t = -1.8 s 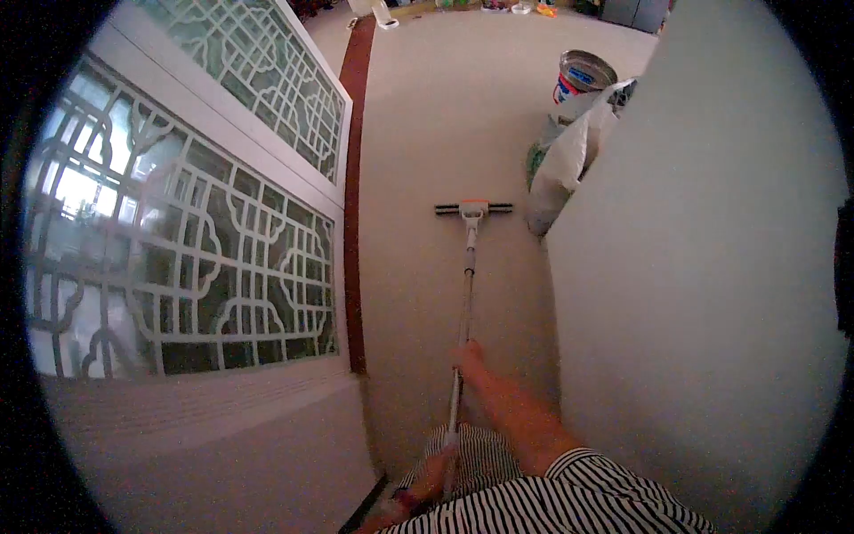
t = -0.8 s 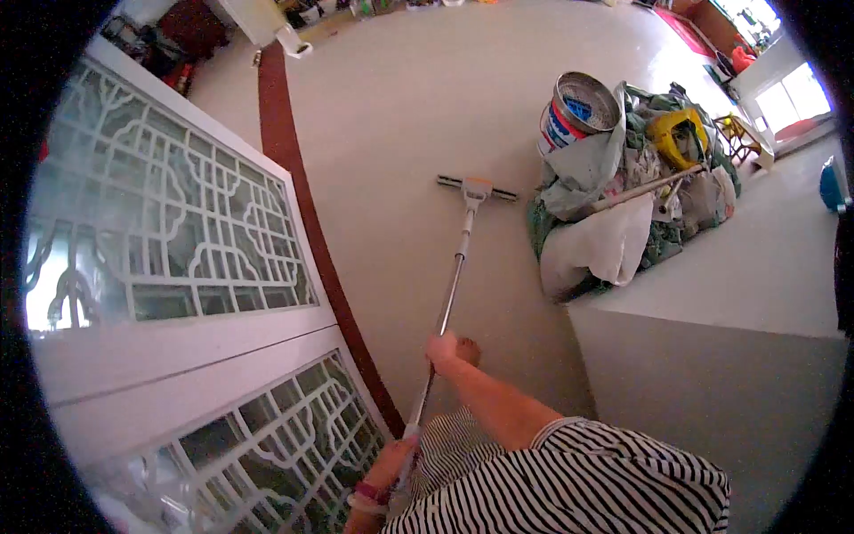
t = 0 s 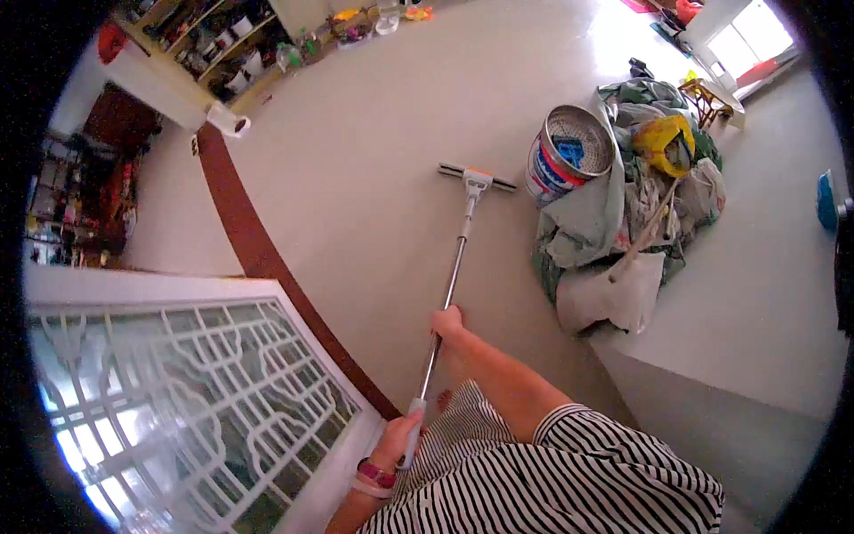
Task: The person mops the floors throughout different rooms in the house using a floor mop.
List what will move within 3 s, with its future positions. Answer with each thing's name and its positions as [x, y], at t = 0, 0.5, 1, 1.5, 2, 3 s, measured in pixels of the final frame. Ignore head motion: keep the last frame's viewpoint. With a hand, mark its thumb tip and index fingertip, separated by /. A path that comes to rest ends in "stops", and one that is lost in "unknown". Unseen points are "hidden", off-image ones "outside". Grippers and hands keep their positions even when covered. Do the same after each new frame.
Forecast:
sponge mop with metal handle: [459, 256] [449, 105] [483, 23] outside outside outside
left hand: [417, 411]/[421, 431] [354, 193]/[363, 204] [429, 39]/[425, 45] outside outside outside
right hand: [431, 317]/[435, 318] [416, 166]/[415, 172] [453, 61]/[454, 63] [494, 21]/[494, 23] outside outside

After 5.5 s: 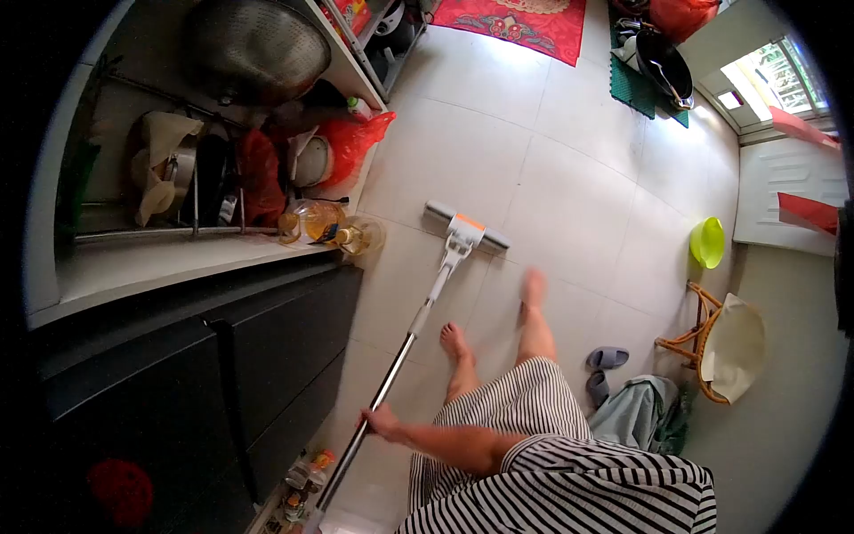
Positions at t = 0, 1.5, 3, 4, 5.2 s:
sponge mop with metal handle: hidden [385, 407] [399, 409] [352, 322] [563, 43]

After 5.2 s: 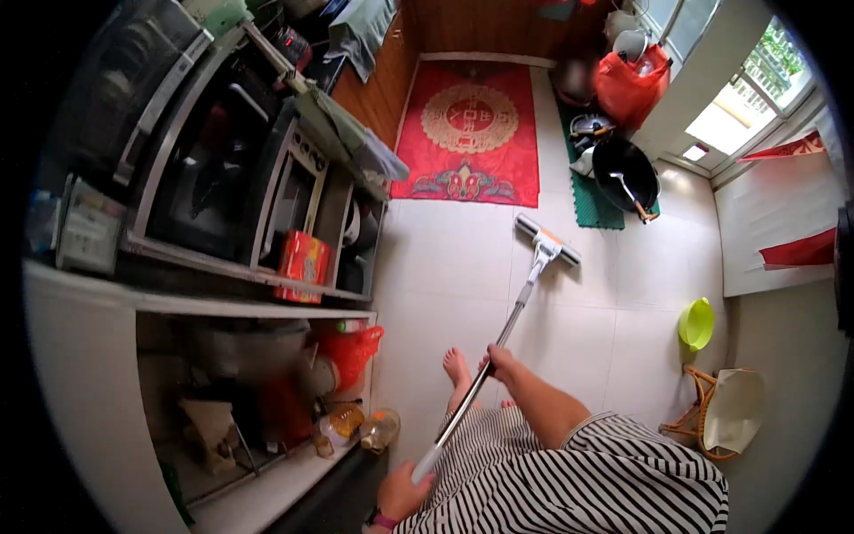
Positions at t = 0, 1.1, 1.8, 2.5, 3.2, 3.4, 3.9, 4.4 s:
sponge mop with metal handle: [511, 320] [510, 88] [541, 31] [538, 65] [524, 139] [516, 176] [524, 131] [521, 224]
left hand: [431, 476]/[412, 478] [487, 181]/[474, 187] [581, 54]/[572, 58] [564, 104]/[550, 111] unknown
right hand: [487, 348]/[486, 351] [494, 131]/[496, 133] [542, 62]/[544, 63] [536, 96]/[537, 101] unknown

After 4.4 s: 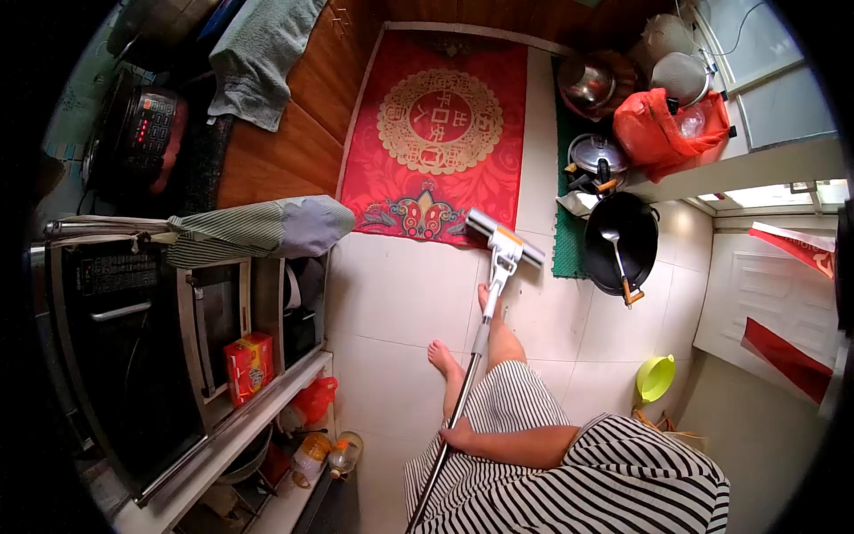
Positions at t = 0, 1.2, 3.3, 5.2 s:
sponge mop with metal handle: [470, 375] [436, 356] hidden [360, 67]
right hand: [439, 431]/[450, 427] [420, 405]/[429, 396] unknown

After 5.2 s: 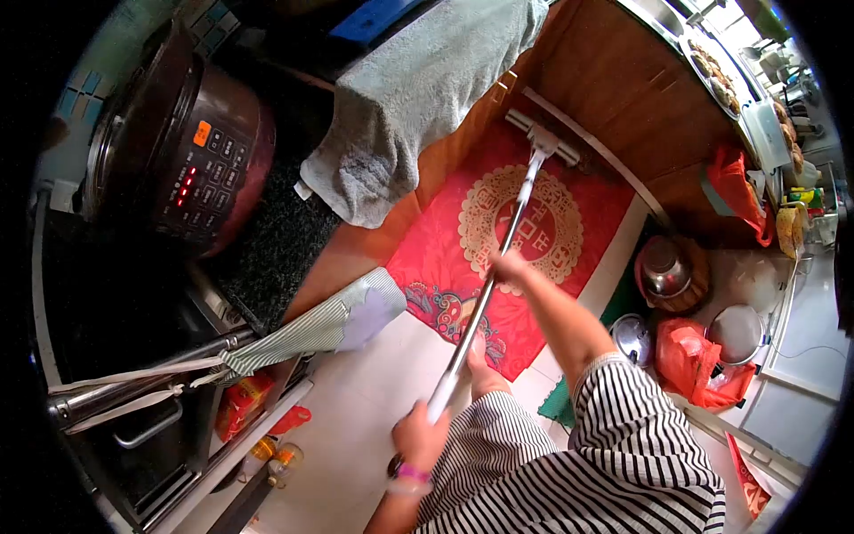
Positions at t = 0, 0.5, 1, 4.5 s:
sponge mop with metal handle: [516, 219] [428, 373] hidden [468, 356]
left hand: [444, 418]/[428, 420] outside/[360, 533] unknown
right hand: [488, 259]/[491, 266] [412, 402]/[426, 396] unknown

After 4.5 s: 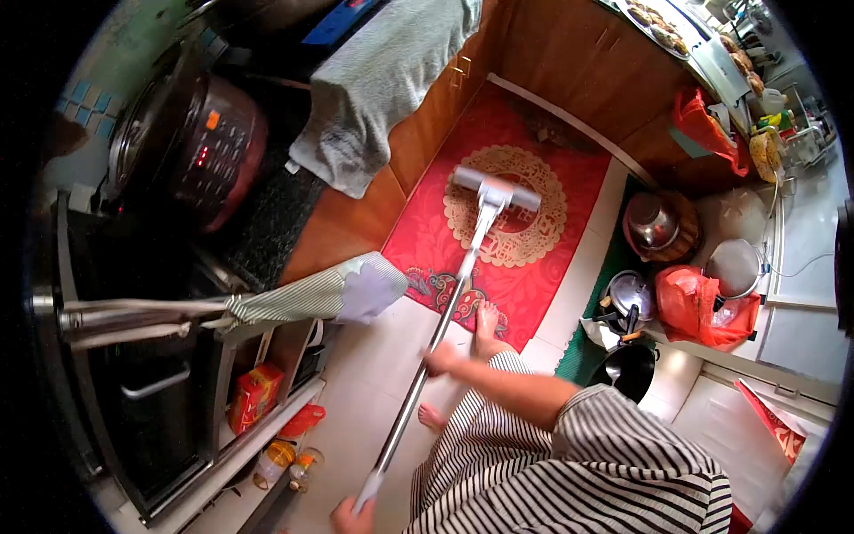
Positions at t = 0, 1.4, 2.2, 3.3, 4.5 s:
sponge mop with metal handle: [454, 300] hidden [489, 358] [449, 388] [429, 485]

